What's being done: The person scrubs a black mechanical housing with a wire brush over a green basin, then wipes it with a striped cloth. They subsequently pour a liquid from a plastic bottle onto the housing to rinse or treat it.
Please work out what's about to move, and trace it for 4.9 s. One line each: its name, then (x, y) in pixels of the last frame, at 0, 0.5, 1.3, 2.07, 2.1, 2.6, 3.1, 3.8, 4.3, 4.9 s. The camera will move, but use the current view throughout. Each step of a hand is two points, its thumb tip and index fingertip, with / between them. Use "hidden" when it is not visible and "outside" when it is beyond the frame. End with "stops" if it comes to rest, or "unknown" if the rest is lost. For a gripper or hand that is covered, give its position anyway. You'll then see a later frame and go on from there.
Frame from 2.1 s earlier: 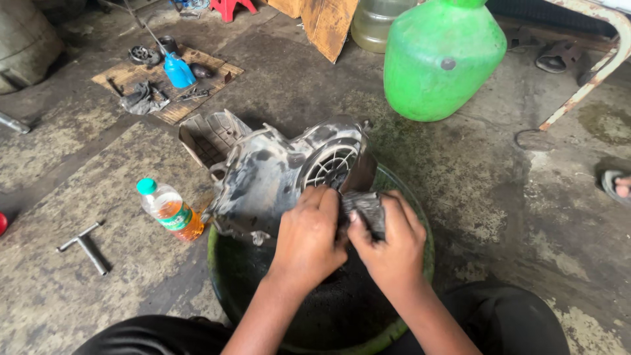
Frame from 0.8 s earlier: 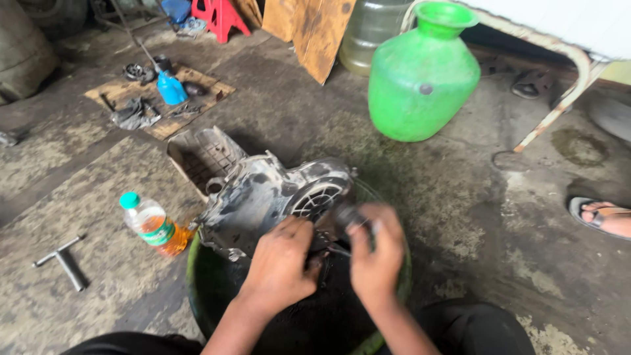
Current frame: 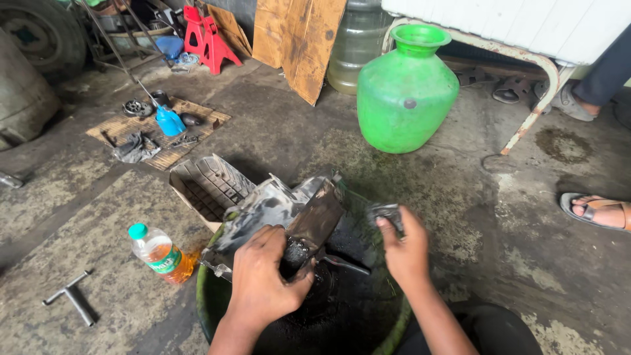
black fan housing with round grille: (278, 222) (278, 213) (266, 221) (254, 206) (254, 195) (250, 198) (286, 231) (297, 265) (299, 268) (295, 272)
small dark wire scrubber: (385, 215) (368, 211) (342, 219) (375, 221) (382, 217) hidden hidden hidden hidden hidden
plastic bottle with teal cap: (161, 254) (161, 254) (161, 254) (161, 254) (161, 254) (161, 254) (161, 254) (161, 254) (161, 254) (136, 262)
left hand: (309, 268)/(284, 254) (309, 279)/(291, 253) (312, 283)/(296, 263) (287, 250)/(263, 239) (280, 242)/(254, 234) (110, 234)/(146, 200) (193, 234)/(226, 218) (222, 262)/(233, 270) (127, 243)/(70, 251) (160, 226)/(128, 230)
right hand: (375, 216)/(377, 209) (367, 221)/(375, 203) (352, 232)/(352, 215) (372, 227)/(377, 215) (379, 222)/(385, 210) (361, 229)/(342, 243) (382, 221)/(363, 221) (373, 260)/(365, 256) (368, 263)/(400, 237) (386, 252)/(388, 246)

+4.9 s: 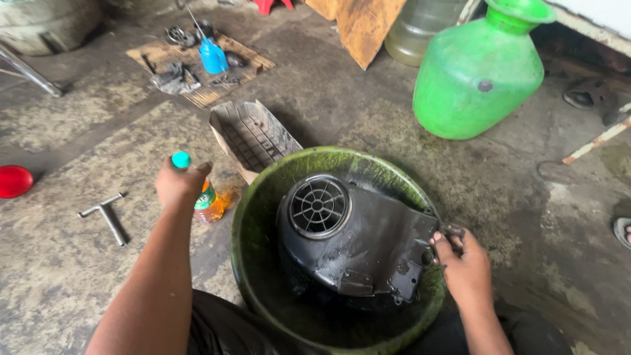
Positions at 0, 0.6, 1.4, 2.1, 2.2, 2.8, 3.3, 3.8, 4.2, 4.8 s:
black fan housing with round grille: (355, 237) (401, 258) stops
plastic bottle with teal cap: (202, 194) (350, 174) (453, 237) (195, 185) (179, 197) (184, 222) (200, 224) stops
black and white striped cloth: hidden hidden hidden hidden hidden hidden outside (427, 354) outside outside
clear plastic bag: hidden hidden hidden hidden hidden hidden outside (403, 323) (391, 318) outside
left hand: (210, 164)/(178, 162) (298, 140)/(300, 147) (434, 263)/(440, 196) (196, 194)/(163, 162) (182, 208)/(145, 175) (178, 230)/(157, 202) (274, 321)/(273, 340) (397, 346)/(406, 330) (372, 339)/(386, 329) outside/(394, 350)
right hand: (439, 235)/(440, 230) (406, 232)/(353, 235) (441, 214)/(406, 213) (434, 212)/(413, 211) (438, 212)/(419, 210) outside outside outside outside outside

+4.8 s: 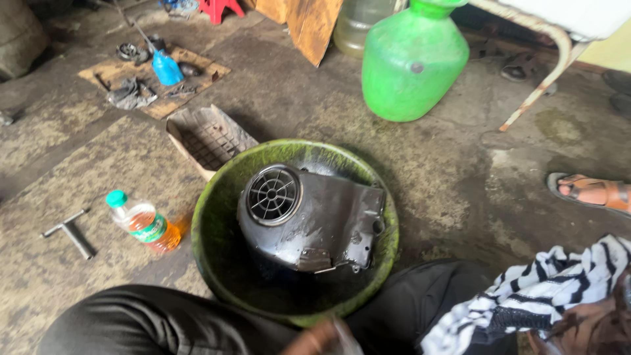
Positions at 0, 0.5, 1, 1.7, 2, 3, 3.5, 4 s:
black and white striped cloth: (532, 291) (410, 237) (363, 189) (333, 214) (328, 198) (316, 233) (361, 253) (311, 230)
clear plastic bag: (345, 340) (334, 329) hidden hidden hidden hidden hidden hidden
left hand: (336, 336)/(343, 314) (386, 258)/(380, 213) (318, 147)/(322, 169) (335, 161)/(338, 184) (393, 220)/(386, 221) (282, 193)/(270, 126) (213, 143)/(228, 108) (245, 169)/(289, 130)
right hand: (509, 292)/(497, 283) (441, 200)/(430, 190) (428, 158)/(415, 142) (346, 211)/(335, 197) (340, 214)/(328, 205) (316, 250)/(325, 224) (350, 232)/(348, 215) (309, 235)/(307, 226)

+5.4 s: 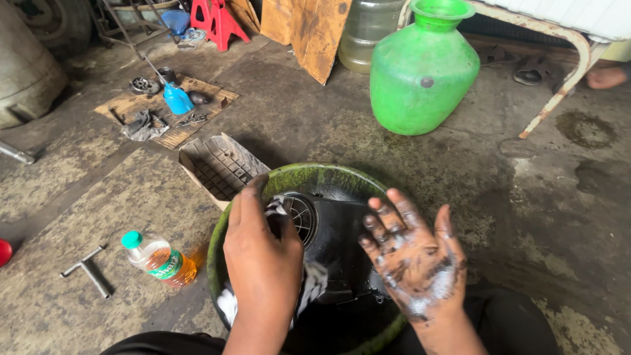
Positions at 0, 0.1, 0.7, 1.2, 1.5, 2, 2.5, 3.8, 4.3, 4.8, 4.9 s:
black and white striped cloth: (301, 271) (287, 217) (401, 264) (367, 263) (365, 245) (301, 232) (366, 245) (323, 218) (329, 213) (345, 230) (342, 224)
left hand: (286, 213)/(264, 176) (297, 220)/(279, 184) (396, 285)/(413, 256) (406, 275)/(413, 250) (371, 252)/(373, 231) (271, 190)/(267, 179) (355, 228)/(375, 207) (301, 209)/(328, 206) (336, 220)/(342, 222) (347, 239)/(352, 226) (344, 231)/(350, 225)
right hand: (447, 204)/(390, 192) (447, 206)/(387, 190) (401, 219)/(373, 201) (381, 233)/(328, 219) (364, 230)/(314, 228) (410, 212)/(356, 202) (428, 214)/(373, 209) (476, 214)/(398, 171) (410, 271)/(373, 196) (479, 237)/(402, 175) (471, 249)/(394, 184)

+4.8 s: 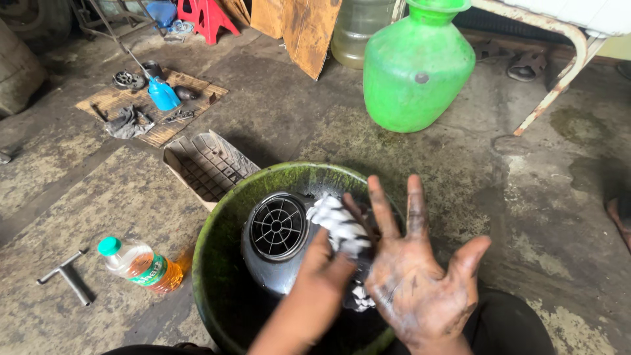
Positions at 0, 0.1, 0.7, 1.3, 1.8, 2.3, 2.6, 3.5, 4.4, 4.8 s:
black and white striped cloth: (343, 232) (340, 224) (341, 213) (358, 247) (426, 296) (396, 330) (373, 225) (435, 315) (440, 303) (406, 231)
left hand: (345, 242)/(351, 227) (342, 233)/(348, 225) (361, 228)/(348, 194) (369, 257)/(368, 220) (408, 299)/(407, 251) (400, 334)/(390, 305) (370, 235)/(365, 210) (422, 330)/(428, 305) (422, 324)/(421, 318) (410, 244)/(414, 224)
right hand: (489, 240)/(406, 172) (480, 252)/(397, 182) (438, 268)/(353, 204) (477, 211)/(392, 171) (465, 216)/(400, 185) (519, 210)/(446, 164) (524, 204)/(436, 149) (544, 209)/(446, 145) (606, 212)/(525, 127) (431, 214)/(426, 177)

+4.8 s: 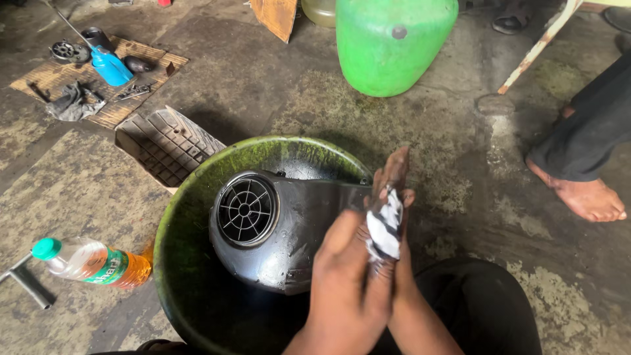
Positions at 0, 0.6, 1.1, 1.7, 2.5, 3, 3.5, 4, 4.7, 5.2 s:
black and white striped cloth: (384, 227) (402, 255) (402, 247) (451, 326) (388, 261) (322, 206) (344, 224) (420, 262) (384, 276) (440, 338)
left hand: (389, 242)/(392, 218) (400, 277)/(413, 254) (390, 285)/(410, 249) (434, 351)/(444, 321) (353, 244)/(378, 222) (281, 216)/(280, 191) (342, 247)/(340, 217) (395, 302)/(410, 270) (391, 277)/(382, 258) (445, 343)/(438, 330)
right hand: (412, 204)/(407, 160) (475, 169)/(424, 149) (417, 196)/(392, 167) (555, 185)/(514, 166) (521, 147)/(470, 142) (387, 233)/(375, 197) (390, 191)/(354, 201) (459, 182)/(415, 157) (436, 175)/(417, 160) (450, 181)/(437, 173)

